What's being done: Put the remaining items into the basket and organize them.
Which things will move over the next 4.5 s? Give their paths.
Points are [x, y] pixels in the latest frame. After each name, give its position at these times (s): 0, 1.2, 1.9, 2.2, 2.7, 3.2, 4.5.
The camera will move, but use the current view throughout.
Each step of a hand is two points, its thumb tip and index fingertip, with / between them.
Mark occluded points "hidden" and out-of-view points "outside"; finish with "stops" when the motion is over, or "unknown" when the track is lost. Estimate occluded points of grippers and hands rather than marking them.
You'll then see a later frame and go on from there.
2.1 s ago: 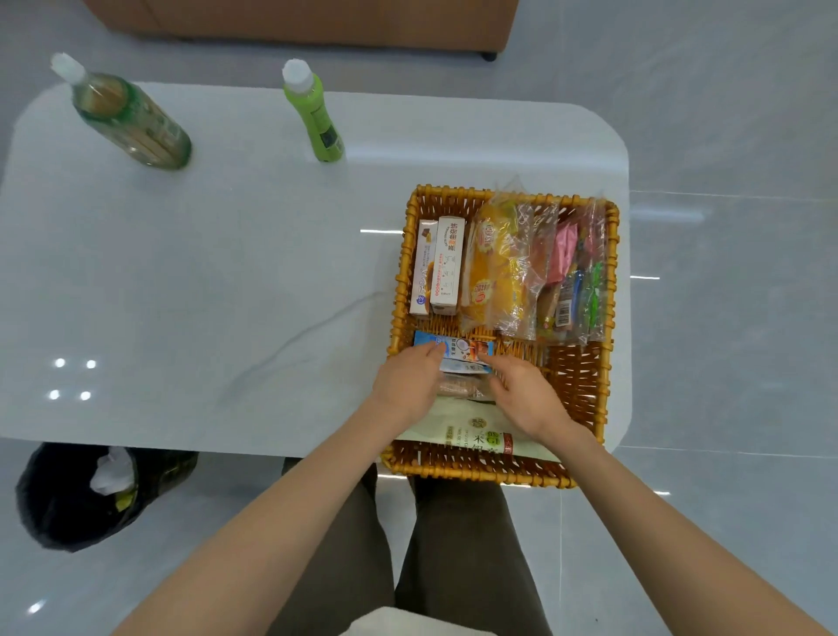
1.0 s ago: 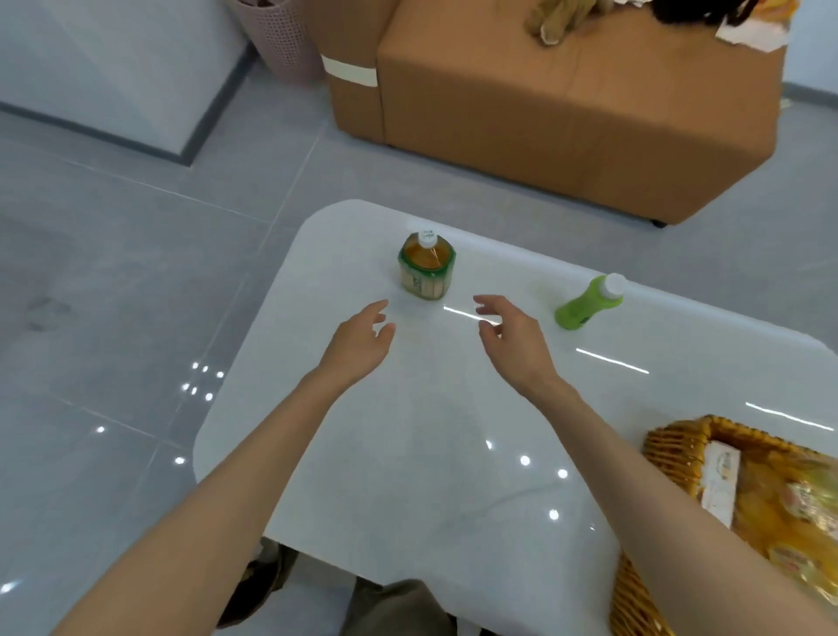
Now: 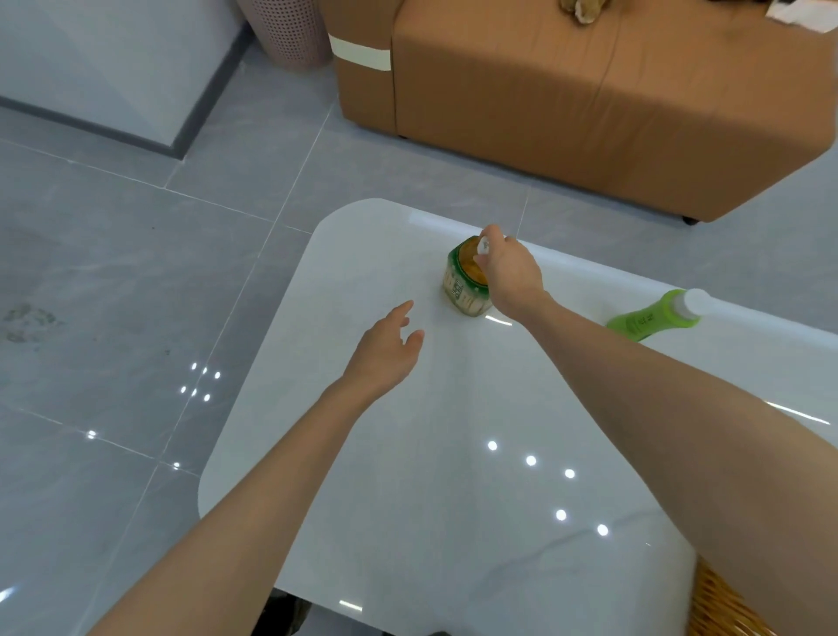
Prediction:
large tea bottle with green label: [467, 277] outside outside outside outside outside outside
left hand: [420, 325]/[409, 294] outside outside outside outside outside outside
right hand: [485, 261]/[487, 242] outside outside outside outside outside outside

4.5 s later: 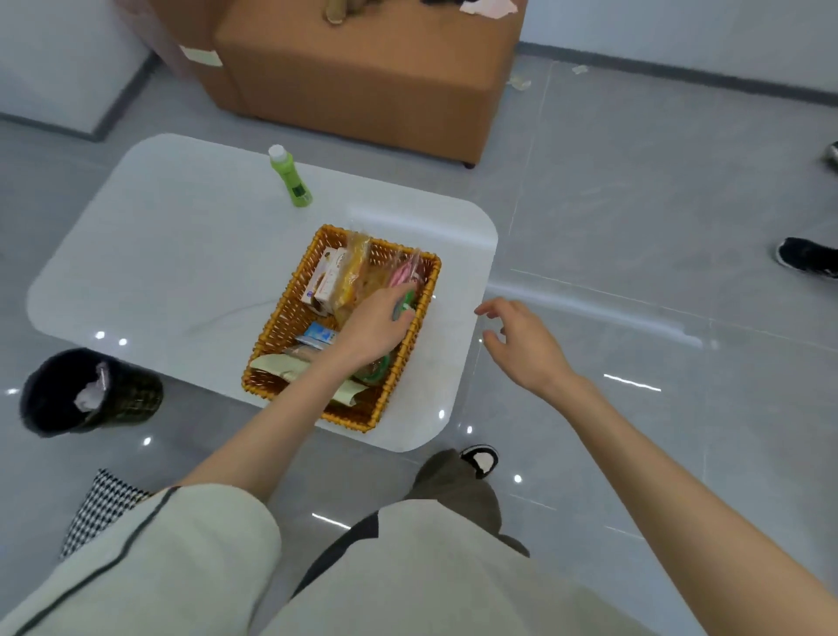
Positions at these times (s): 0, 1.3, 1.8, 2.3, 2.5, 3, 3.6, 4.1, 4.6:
slim lime-green bottle: [291, 177] [291, 177] [291, 177] [290, 175] [292, 184] [297, 183] [414, 201] [457, 209] [459, 206]
left hand: [414, 307]/[415, 277] [410, 127]/[387, 130] [354, 130]/[334, 135] [294, 153]/[280, 163] [283, 155]/[271, 167] [298, 158]/[282, 168] [425, 190]/[412, 187] [464, 202]/[459, 205] [470, 197]/[460, 204]
right hand: [487, 327]/[478, 307] [444, 75]/[426, 80] [362, 79]/[348, 82] [284, 138]/[263, 138] [283, 150]/[267, 158] [287, 142]/[271, 148] [422, 170]/[404, 175] [468, 188]/[453, 192] [474, 184]/[453, 192]

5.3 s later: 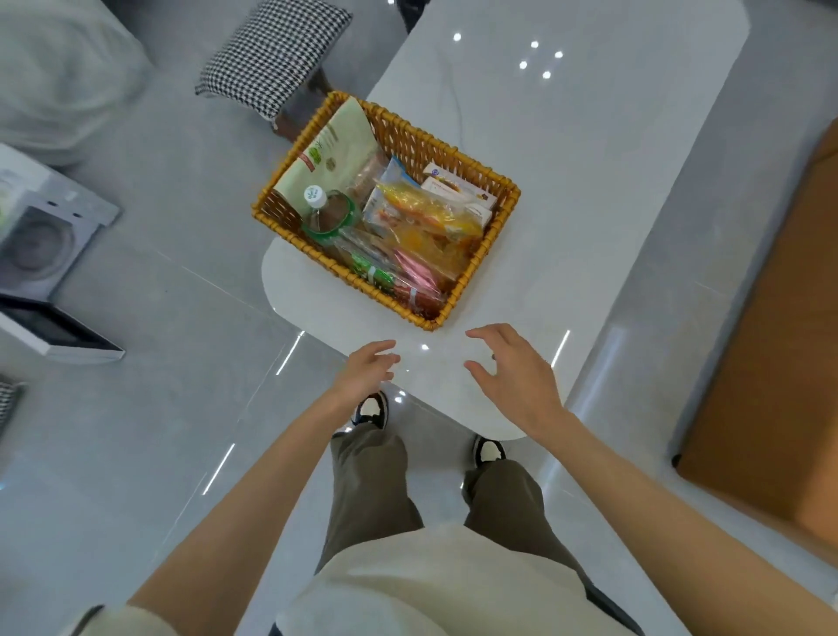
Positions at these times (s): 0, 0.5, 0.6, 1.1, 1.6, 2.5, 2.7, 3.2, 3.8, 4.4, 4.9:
wicker basket: [386, 210] [388, 208] [389, 207] [394, 223] [402, 263] [396, 258] stops
clear bag of bright yellow cakes: [429, 210] [429, 210] [429, 210] [429, 210] [429, 210] [429, 210] [429, 210] [429, 210] [429, 210] [454, 254] [458, 253]
clear bag of orange-brown pastries: [426, 245] [426, 245] [426, 245] [426, 245] [426, 245] [426, 245] [426, 245] [436, 297] [434, 284] [429, 274] [429, 274]
clear packet with pink and blue items: [406, 266] [406, 266] [406, 266] [406, 266] [406, 266] [399, 309] [410, 313] [421, 316] stops
left hand: [393, 355]/[397, 343] [342, 264]/[347, 279] [345, 259]/[350, 277] [350, 282]/[349, 291] [363, 330]/[361, 338] [373, 287]/[397, 268] [385, 300]/[413, 282] [393, 279]/[420, 280] [400, 259]/[422, 260] [431, 222]/[450, 214] [426, 224]/[443, 208]
right hand: [468, 358]/[468, 330] [413, 316]/[416, 308] [411, 317]/[415, 309] [410, 337]/[414, 332] [432, 382]/[432, 373] [410, 319]/[413, 305] [429, 308]/[426, 303] [457, 321]/[469, 308] [473, 301]/[466, 287] [485, 249]/[485, 250] [491, 260]/[499, 247]

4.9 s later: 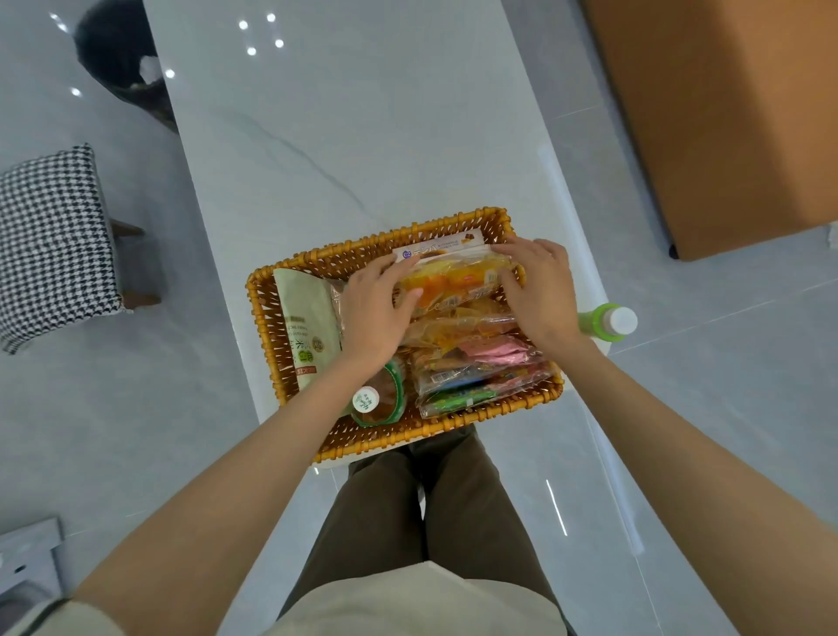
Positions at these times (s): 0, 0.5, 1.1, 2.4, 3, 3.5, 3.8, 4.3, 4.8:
left hand: [418, 286]/[414, 257] [457, 372]/[465, 331] [451, 338]/[445, 315] [438, 347]/[433, 331] [440, 402]/[441, 351] [426, 335]/[422, 288] [431, 348]/[427, 332] [415, 318]/[416, 277] [420, 265]/[420, 263]
right hand: [505, 264]/[495, 246] [513, 369]/[503, 347] [525, 331]/[508, 332] [498, 359]/[478, 341] [520, 390]/[541, 355] [502, 330]/[487, 276] [507, 354]/[499, 328] [467, 300]/[465, 259] [493, 267]/[471, 244]

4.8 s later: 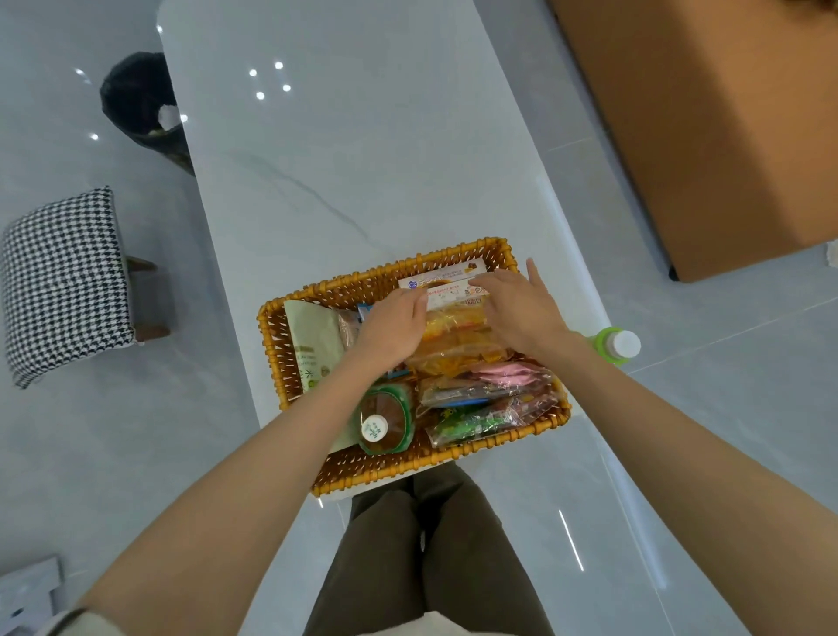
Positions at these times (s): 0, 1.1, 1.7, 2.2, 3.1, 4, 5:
pale green pouch: [316, 351] [316, 351] [327, 373] [286, 386] [316, 373] [321, 360] [321, 360]
small blue snack packet: [365, 312] hidden [357, 345] [334, 317] [334, 317] [356, 338] [381, 347]
clear-wrapped brown snack bar: [348, 327] [348, 327] [348, 327] [348, 327] [348, 327] [351, 347] [357, 348]
left hand: [425, 293]/[425, 291] [413, 294]/[414, 264] [261, 335]/[272, 307] [81, 291]/[118, 257] [229, 252]/[277, 247] [342, 311]/[360, 329] [375, 324]/[395, 332]
right hand: [495, 294]/[474, 272] [474, 295]/[451, 276] [365, 350]/[357, 326] [207, 341]/[215, 313] [275, 350]/[302, 334] [324, 365]/[341, 356] [339, 378]/[369, 356]

